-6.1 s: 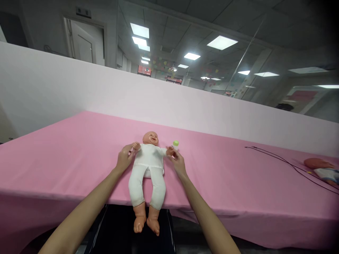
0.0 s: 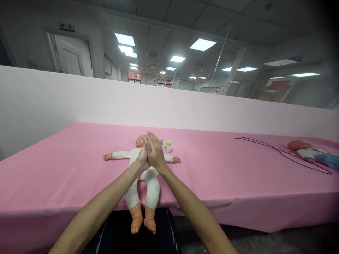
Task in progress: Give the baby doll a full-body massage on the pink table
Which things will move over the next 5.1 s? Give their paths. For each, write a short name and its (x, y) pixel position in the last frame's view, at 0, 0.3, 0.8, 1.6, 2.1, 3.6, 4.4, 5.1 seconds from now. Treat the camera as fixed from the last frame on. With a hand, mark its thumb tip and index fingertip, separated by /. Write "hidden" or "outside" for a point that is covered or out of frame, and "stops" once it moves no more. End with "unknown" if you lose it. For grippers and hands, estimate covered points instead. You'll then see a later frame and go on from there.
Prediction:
left hand: (145, 136)/(159, 135) (136, 148)/(139, 147) unknown
right hand: (146, 142)/(147, 133) (154, 152)/(156, 147) (156, 158)/(157, 155) (168, 163)/(168, 157) (174, 162)/(177, 160) (158, 155)/(156, 152) (154, 145)/(153, 148) (157, 155)/(155, 152)

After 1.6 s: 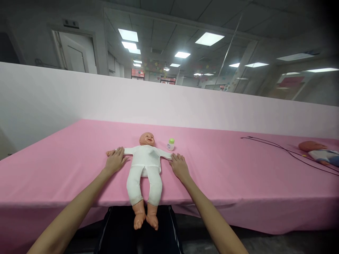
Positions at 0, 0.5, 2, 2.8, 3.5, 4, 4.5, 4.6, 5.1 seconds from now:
left hand: (127, 157)/(125, 150) (119, 152)/(114, 146) (129, 154)/(130, 150) (135, 141)/(131, 146) (131, 149)/(130, 146) (134, 143)/(130, 146) (128, 159)/(127, 158) (130, 146)/(129, 146) (134, 147)/(131, 147)
right hand: (171, 161)/(171, 156) (177, 161)/(181, 159) (161, 153)/(159, 151) (157, 143)/(156, 146) (160, 153)/(158, 150) (158, 142)/(157, 145) (162, 160)/(159, 158) (161, 145)/(159, 144) (159, 151)/(159, 149)

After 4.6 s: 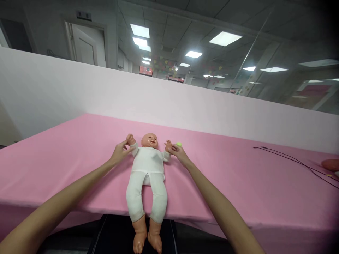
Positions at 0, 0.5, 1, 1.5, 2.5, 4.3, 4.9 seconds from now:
baby doll in white onesie: (148, 170) (147, 171) (148, 171) (147, 170) (147, 172) (146, 177) (148, 173)
left hand: (134, 147)/(132, 147) (137, 148)/(135, 147) (133, 154)/(135, 155) (139, 145)/(136, 148) (117, 149)/(112, 149) unknown
right hand: (168, 149)/(166, 148) (164, 155)/(165, 152) (168, 159)/(165, 155) (162, 150)/(163, 153) (183, 156)/(184, 162) (146, 160)/(153, 140) (147, 172)/(146, 161)

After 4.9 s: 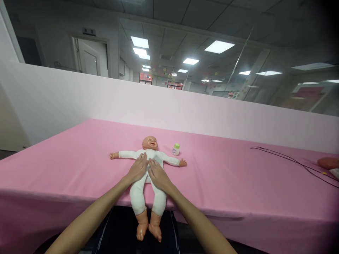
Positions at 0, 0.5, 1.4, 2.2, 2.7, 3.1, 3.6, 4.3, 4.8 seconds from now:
left hand: (149, 160)/(148, 154) (149, 157)/(143, 150) (149, 158)/(143, 151) (145, 161)/(139, 154) (151, 155)/(145, 149) (150, 166)/(146, 157) (143, 163)/(141, 158) (133, 231)/(139, 223) (141, 160)/(142, 162)
right hand: (148, 168)/(147, 159) (152, 157)/(156, 151) (153, 159)/(158, 154) (152, 161)/(157, 154) (153, 156)/(156, 150) (150, 166)/(153, 158) (162, 158)/(162, 154) (181, 160)/(183, 164) (159, 152)/(161, 159)

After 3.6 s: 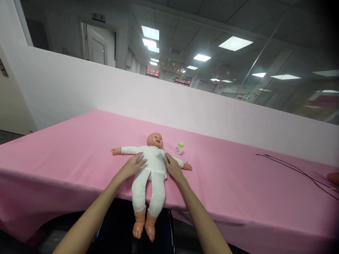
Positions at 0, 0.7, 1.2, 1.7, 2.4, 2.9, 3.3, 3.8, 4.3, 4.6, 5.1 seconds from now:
left hand: (147, 160)/(145, 154) (132, 225)/(139, 219) (146, 156)/(146, 158) (126, 183)/(127, 190) (143, 153)/(143, 158) (122, 216)/(123, 206) (146, 154)/(146, 155) (121, 210)/(125, 204) (143, 157)/(143, 156) (125, 205)/(127, 197) (144, 163)/(145, 161)
right hand: (165, 156)/(166, 152) (184, 160)/(186, 164) (164, 150)/(165, 157) (183, 147)/(184, 154) (153, 155)/(157, 162) (186, 151)/(187, 158) (155, 157)/(157, 163) (184, 152)/(185, 160) (158, 155)/(158, 160) (182, 151)/(182, 157) (161, 152)/(161, 158)

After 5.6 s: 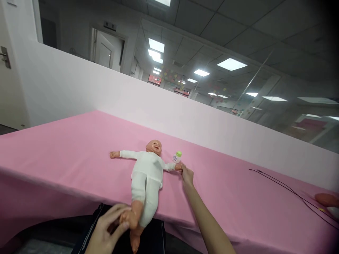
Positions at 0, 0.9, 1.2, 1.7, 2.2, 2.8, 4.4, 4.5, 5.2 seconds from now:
left hand: (130, 218)/(132, 212) (133, 190)/(134, 183) (121, 242)/(122, 229) (128, 202)/(131, 204) (120, 158)/(119, 157) (145, 147)/(142, 148) (131, 142)/(131, 148) (136, 144)/(135, 147) (131, 143)/(131, 150)
right hand: (180, 161)/(180, 168) (179, 159)/(178, 165) (181, 167)/(182, 170) (156, 237)/(148, 239) (163, 242)/(154, 225) (184, 190)/(175, 182) unknown

